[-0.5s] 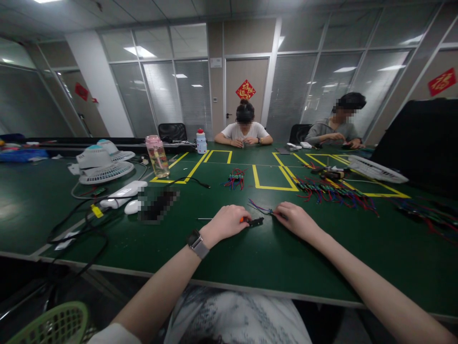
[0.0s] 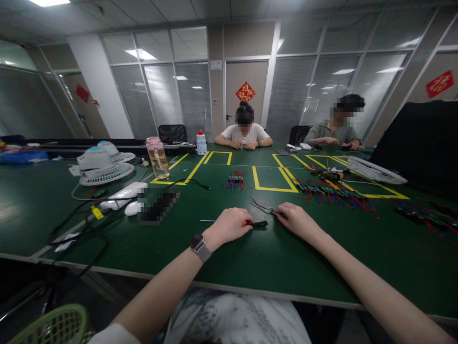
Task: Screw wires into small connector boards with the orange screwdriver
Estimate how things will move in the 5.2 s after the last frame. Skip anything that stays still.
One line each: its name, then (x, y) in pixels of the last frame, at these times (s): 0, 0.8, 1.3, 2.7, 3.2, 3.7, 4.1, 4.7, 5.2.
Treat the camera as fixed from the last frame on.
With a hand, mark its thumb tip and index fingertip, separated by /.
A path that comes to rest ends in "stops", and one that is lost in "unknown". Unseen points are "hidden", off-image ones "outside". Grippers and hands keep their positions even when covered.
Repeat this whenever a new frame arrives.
orange screwdriver: (235, 222) (238, 221) (234, 212) (238, 216) stops
connector board with blue and red wires: (260, 224) (263, 226) (259, 225) hidden (376, 230) (375, 230) (374, 228) stops
left hand: (251, 228)/(253, 225) (253, 225)/(255, 226) (248, 208)/(250, 207) (252, 214)/(255, 213) stops
right hand: (277, 213)/(276, 217) (278, 211)/(278, 216) (268, 222)/(267, 225) unknown

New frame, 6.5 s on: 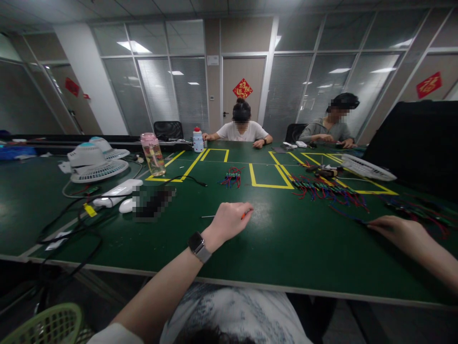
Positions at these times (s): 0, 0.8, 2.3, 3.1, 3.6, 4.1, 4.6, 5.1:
connector board with blue and red wires: (362, 223) (363, 211) (368, 213) stops
left hand: (251, 212)/(252, 212) (251, 213)/(252, 213) (250, 213)/(252, 213) (251, 213)/(252, 214) (251, 214)/(252, 213) (252, 214)/(253, 214) (255, 219)/(255, 220) (256, 222)/(256, 223)
right hand: (370, 225)/(370, 227) (368, 214)/(364, 214) (373, 217)/(369, 214) (375, 219)/(371, 216) (375, 219)/(370, 214) (356, 212)/(352, 193) (251, 197)/(246, 182) (242, 186)/(239, 166)

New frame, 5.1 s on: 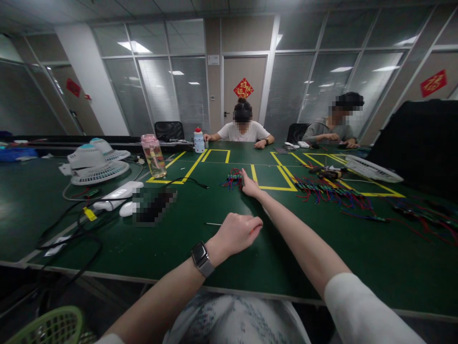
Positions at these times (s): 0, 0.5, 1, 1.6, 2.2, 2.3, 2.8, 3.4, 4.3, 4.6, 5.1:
orange screwdriver: (241, 226) (241, 226) (243, 225) (244, 195) (249, 202) stops
connector board with red and black wires: (240, 178) (246, 179) (261, 190) (247, 227) stops
left hand: (260, 228)/(260, 228) (261, 229)/(261, 230) (261, 223)/(262, 223) (250, 161)/(244, 183) (254, 166)/(249, 186) (254, 166)/(249, 186) (254, 167)/(249, 187) (251, 177)/(257, 188) (258, 184)/(264, 180) (259, 184)/(262, 181) (255, 183)/(262, 178)
right hand: (244, 188)/(241, 168) (249, 185)/(246, 172) (266, 195)/(258, 189) (251, 231)/(245, 218) (251, 232)/(245, 219) (251, 232)/(245, 220) (251, 232)/(245, 221) (251, 231)/(246, 225) (250, 233)/(253, 232) stops

